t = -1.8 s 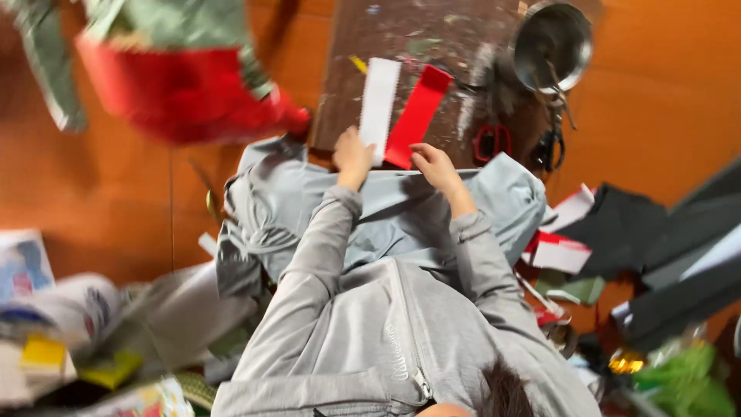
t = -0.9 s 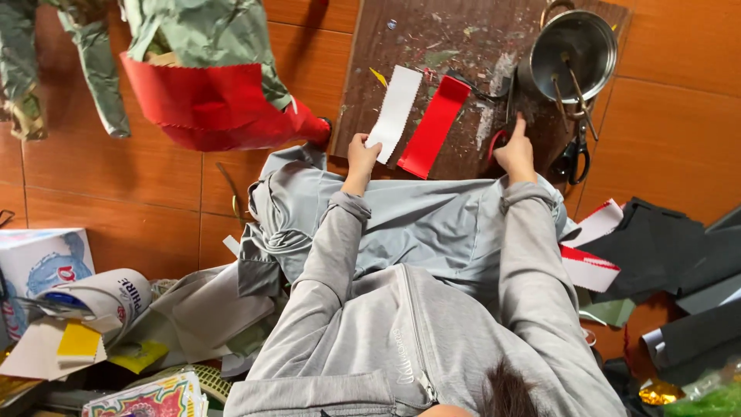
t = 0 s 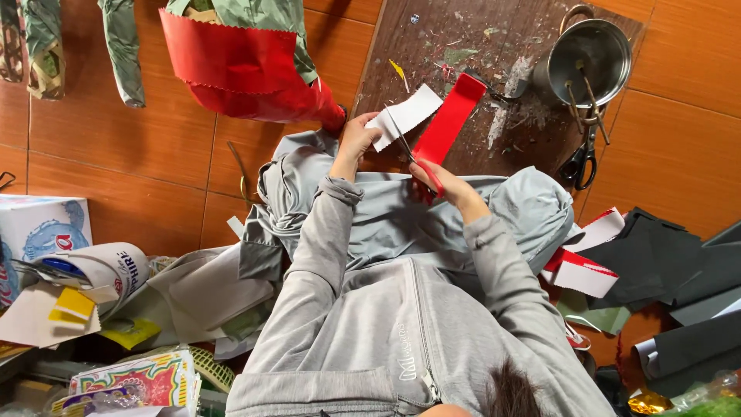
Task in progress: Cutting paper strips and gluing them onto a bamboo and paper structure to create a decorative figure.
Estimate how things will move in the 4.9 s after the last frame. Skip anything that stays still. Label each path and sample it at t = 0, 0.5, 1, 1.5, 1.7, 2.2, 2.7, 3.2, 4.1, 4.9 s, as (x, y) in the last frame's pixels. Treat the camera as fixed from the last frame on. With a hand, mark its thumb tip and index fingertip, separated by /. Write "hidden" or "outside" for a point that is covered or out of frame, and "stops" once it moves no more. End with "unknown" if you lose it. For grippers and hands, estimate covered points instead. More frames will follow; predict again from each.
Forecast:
small red-and-white paper square: hidden (374, 131) (382, 138) (385, 136) (389, 129) (386, 123) (369, 119) (379, 124) (376, 119) (365, 135)
red-handled scissors: (415, 160) (409, 156) (502, 140) (497, 136) stops
wooden glue brush: (574, 108) (574, 108) (574, 108) (561, 110) (511, 127) (404, 150) (413, 154) (424, 147) hidden (545, 76)
left hand: (381, 132)/(382, 113) (376, 130)/(375, 111) (382, 131)/(380, 125) (385, 132)/(386, 124) (387, 125)/(395, 113) (384, 142)/(395, 109) (352, 112)/(371, 93) (340, 108)/(385, 100) (331, 106)/(379, 95) (328, 142)/(361, 142)
right hand: (411, 164)/(411, 177) (404, 163)/(405, 164) (505, 135)/(512, 135) (565, 144)/(565, 131) (516, 157)/(511, 148) (433, 181)/(428, 165) (444, 188)/(437, 176) (443, 184)/(438, 170) (462, 191)/(455, 172) (376, 137)/(367, 130)

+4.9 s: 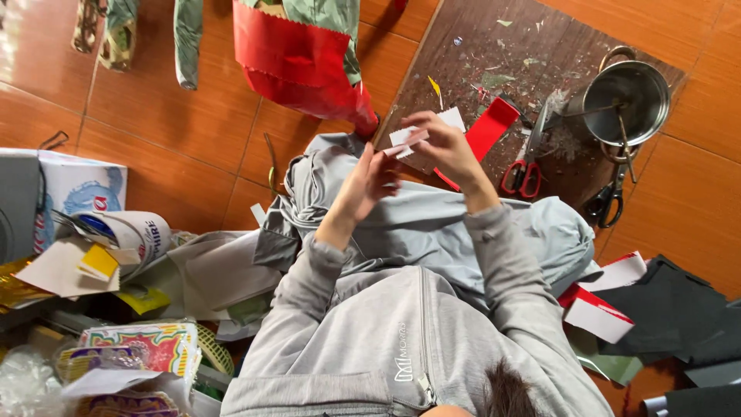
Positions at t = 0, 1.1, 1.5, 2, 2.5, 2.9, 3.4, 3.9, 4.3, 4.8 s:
small red-and-white paper square: (404, 144) (366, 85) (365, 86) (361, 83) (360, 87) (364, 91) (362, 82) (359, 77) (361, 84) (357, 87)
left hand: (367, 147)/(398, 150) (357, 91)/(355, 85) (354, 90)/(355, 82) (356, 91)/(356, 79) (353, 94)/(355, 82) (355, 94)/(358, 83) (360, 99)/(359, 77) (356, 96)/(356, 83) (356, 91)/(355, 83) (350, 96)/(353, 84)
right hand: (414, 147)/(407, 139) (368, 80)/(364, 79) (376, 86)/(384, 74) (355, 94)/(361, 62) (361, 105)/(370, 75) (375, 98)/(375, 71) (368, 86)/(361, 69) (360, 97)/(361, 70) (368, 97)/(356, 64) (369, 97)/(363, 73)

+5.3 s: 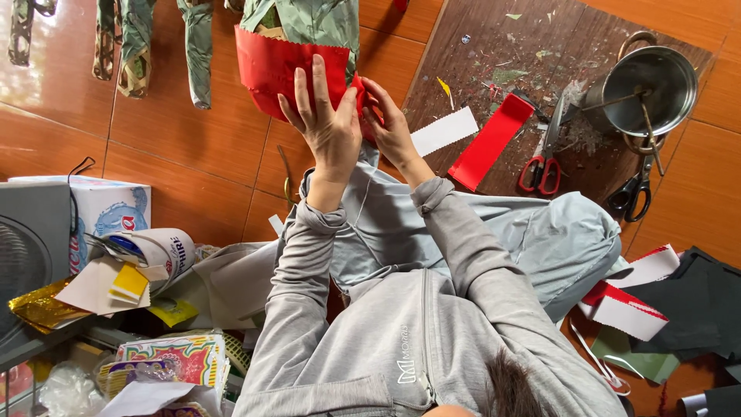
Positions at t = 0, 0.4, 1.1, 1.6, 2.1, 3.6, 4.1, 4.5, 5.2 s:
left hand: (354, 98)/(356, 86) (355, 98)/(356, 88) (360, 91)/(345, 71) (358, 92)/(347, 71) (351, 89)/(343, 71) (291, 80)/(265, 46) (292, 81)/(266, 48) (295, 82)/(267, 49) (298, 84)/(270, 49)
right hand: (362, 110)/(363, 79) (365, 107)/(366, 76) (360, 115)/(362, 80) (365, 118)/(367, 84) (366, 96)/(357, 79) (370, 122)/(365, 99) (365, 99)/(364, 80) (361, 99)/(362, 80) (368, 103)/(365, 81)

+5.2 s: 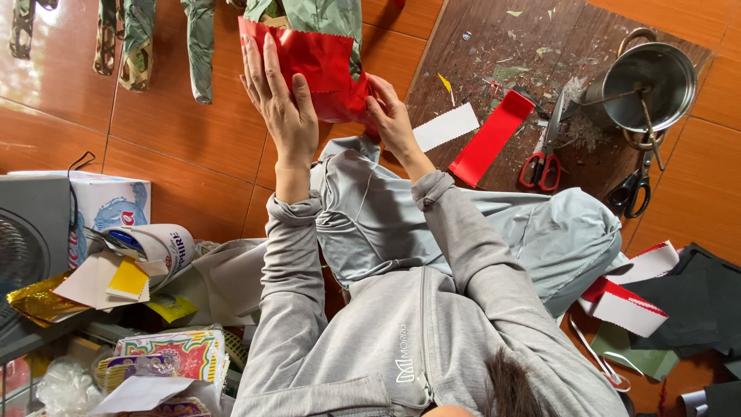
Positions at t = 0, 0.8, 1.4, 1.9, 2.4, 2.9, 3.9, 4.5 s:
white-backed paper strip: (446, 127) (446, 127) (450, 124) (456, 139) (425, 118) (424, 126) stops
wooden glue brush: (603, 101) (603, 101) (603, 101) hidden hidden hidden (726, 138) (534, 152)
stack of red paper strips with white backs: (492, 138) (492, 138) (491, 130) (500, 144) (508, 132) (527, 133) (500, 144) (500, 144)
single red paper strip with white back: hidden hidden hidden hidden hidden hidden (488, 128) (474, 134)
left hand: (297, 75)/(269, 39) (292, 68)/(272, 34) (449, 140)/(448, 127) (423, 150)/(421, 138) (408, 142)/(400, 127) (483, 164)/(483, 150) (467, 157)/(470, 147) (469, 158)/(471, 156)
right hand: (367, 97)/(364, 74) (378, 104)/(371, 71) (453, 167)/(455, 179) (467, 193)/(474, 162) (493, 164)/(494, 156) (584, 110)/(611, 81) (682, 156)/(682, 157) (544, 167)/(538, 159)

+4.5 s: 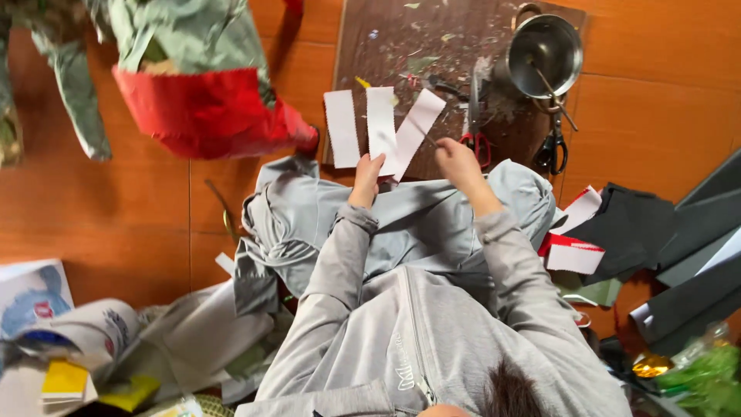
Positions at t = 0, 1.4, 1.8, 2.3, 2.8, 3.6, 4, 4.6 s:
wooden glue brush: (426, 136) (406, 134) (392, 117) (397, 97) (440, 91) (503, 81) stops
single red paper strip with white back: (381, 129) (380, 129) (378, 132) (383, 135) (392, 149) (255, 142) (75, 43) (125, 21)
left hand: (383, 152)/(386, 150) (374, 151)/(384, 147) (373, 155)/(381, 152) (376, 156)/(384, 154) (378, 146)/(388, 140) (187, 163)/(177, 152) outside (42, 12)/(66, 42)
right hand: (446, 145)/(439, 139) (427, 163)/(415, 142) (411, 147)/(396, 125) (411, 129)/(405, 110) (509, 115)/(505, 119) (328, 145)/(317, 138) (185, 26)/(177, 44) (184, 32)/(206, 60)

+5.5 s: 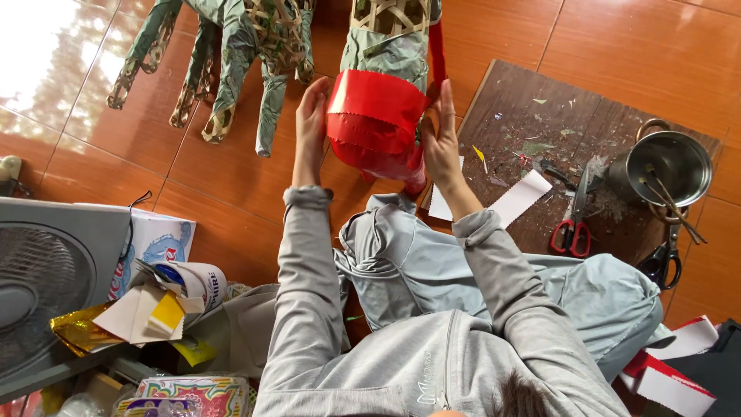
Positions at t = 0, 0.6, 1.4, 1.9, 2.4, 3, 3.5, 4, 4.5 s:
wooden glue brush: (669, 206) (669, 206) (692, 221) (708, 211) (600, 218) (514, 221) (500, 269) (516, 205) (510, 208)
stack of red paper strips with white backs: (516, 202) (516, 202) (508, 217) (518, 220) (528, 212) stops
single red paper strip with white back: (377, 96) (376, 117) (362, 115) stops
single red paper strip with white back: hidden hidden hidden hidden (504, 196) (494, 203) (498, 203) (496, 208) (490, 211)
left hand: (322, 91)/(327, 78) (323, 117)/(336, 107) (496, 234)/(495, 224) (496, 241)/(489, 231) (483, 226)/(482, 223) (482, 228)/(489, 227) (480, 222)/(488, 226) (480, 227)/(488, 229) (475, 230)/(481, 231)
right hand: (422, 117)/(448, 81) (409, 152)/(422, 115) (648, 223)/(647, 219) (691, 230)/(691, 228) (602, 241)/(594, 237) (530, 251)/(524, 234) (520, 306)/(516, 290) (525, 232)/(521, 213) (520, 234)/(515, 216)

